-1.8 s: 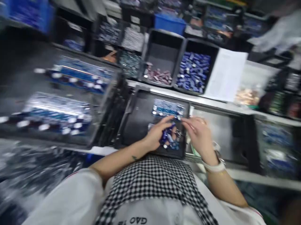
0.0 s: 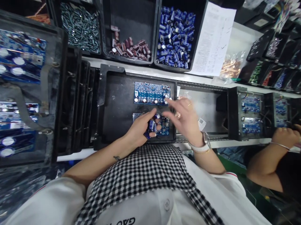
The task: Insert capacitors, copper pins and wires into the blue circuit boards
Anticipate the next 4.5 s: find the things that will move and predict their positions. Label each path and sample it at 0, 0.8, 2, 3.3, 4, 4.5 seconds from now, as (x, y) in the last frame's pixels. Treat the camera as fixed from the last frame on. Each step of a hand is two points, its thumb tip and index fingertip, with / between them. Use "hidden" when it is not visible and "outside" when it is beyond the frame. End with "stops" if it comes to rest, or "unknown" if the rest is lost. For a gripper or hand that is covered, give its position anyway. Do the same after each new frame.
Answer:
handful of blue capacitors: (152, 126) (151, 133) (153, 154) (151, 156) (151, 154) (154, 157)
blue capacitor: hidden (171, 103) (166, 110) stops
blue capacitor: hidden hidden hidden hidden (163, 143) (170, 130)
left hand: (157, 109)/(158, 116) (158, 118)/(160, 123) (164, 144)/(169, 144) (161, 145)/(166, 147) (162, 139)/(160, 146) (162, 150)/(167, 149)
right hand: (165, 112)/(163, 102) (171, 103)/(171, 102) (168, 133)/(163, 128) (169, 136)/(166, 132) (168, 147)/(166, 135) (173, 132)/(168, 128)

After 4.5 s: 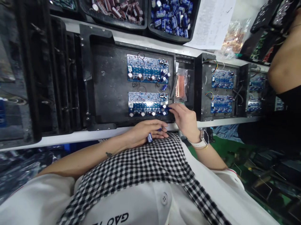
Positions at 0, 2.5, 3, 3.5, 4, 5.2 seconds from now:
blue capacitor: (164, 88) (164, 88) (164, 80) (169, 79) stops
left hand: (161, 127)/(166, 126) (159, 106)/(154, 105) (150, 111)/(147, 117) (153, 89)/(151, 98) (156, 90)/(154, 93) (161, 74)/(161, 79)
right hand: (171, 110)/(166, 106) (172, 119)/(167, 117) (171, 87)/(164, 81) (170, 80)/(170, 77) (171, 81)/(169, 79) (173, 59)/(169, 62)

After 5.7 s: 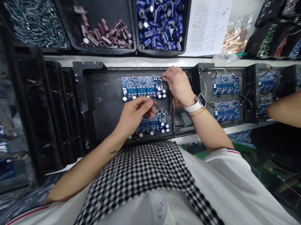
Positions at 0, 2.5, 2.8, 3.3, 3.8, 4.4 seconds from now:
bunch of copper pins: hidden hidden (123, 116) (57, 98) (104, 101) (110, 113)
copper pin: hidden hidden (137, 116) (144, 88) (144, 87) hidden
right hand: (165, 77)/(160, 80) (169, 115)/(165, 118) (155, 122)/(149, 112) (145, 91)/(141, 95) (144, 87)/(140, 91) (139, 116)/(125, 119)

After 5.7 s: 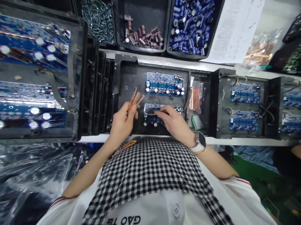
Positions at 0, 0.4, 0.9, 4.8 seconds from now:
bunch of copper pins: (134, 102) (137, 104) (148, 108) hidden
copper pin: (153, 114) (153, 113) (163, 116) hidden
left hand: (136, 106)/(139, 107) (138, 107)/(137, 112) (150, 114)/(148, 116) (123, 138)/(123, 131)
right hand: (162, 116)/(155, 113) (159, 114)/(153, 113) (154, 121)/(154, 106) unknown

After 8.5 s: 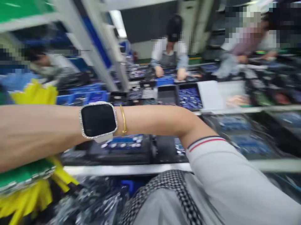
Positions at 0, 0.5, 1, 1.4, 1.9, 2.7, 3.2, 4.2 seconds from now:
bundle of green wires: hidden (300, 23) (271, 67) (233, 81) (234, 89) (234, 87) (234, 90) (234, 90)
bundle of yellow wires: hidden (235, 72) (229, 85) (234, 78) (234, 78) (234, 78) (228, 84) (219, 84)
bundle of light blue wires: hidden (221, 65) (217, 90) (219, 84) stops

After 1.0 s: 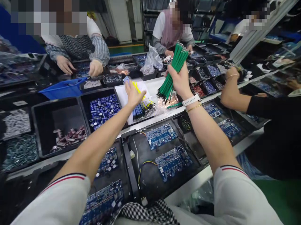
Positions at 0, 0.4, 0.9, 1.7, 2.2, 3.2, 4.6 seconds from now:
bundle of green wires: (174, 72) (146, 90) (152, 100) (158, 92) (159, 96) stops
bundle of yellow wires: (141, 97) (135, 93) (135, 93) (135, 93) (139, 96) (137, 93) (144, 99)
bundle of light blue wires: (135, 103) (129, 97) (129, 97) (129, 97) (129, 97) (129, 97) (121, 99)
left hand: (152, 92)/(140, 78) (153, 99)/(150, 94) (156, 106)/(154, 101) (162, 92)/(160, 88) (139, 92)/(140, 93) (132, 78)/(128, 78) unknown
right hand: (169, 66)/(168, 60) (153, 82)/(152, 76) (156, 90)/(155, 90) (171, 98)/(170, 98) (138, 102)/(143, 95) (143, 101)/(142, 98) (134, 102)/(133, 98)

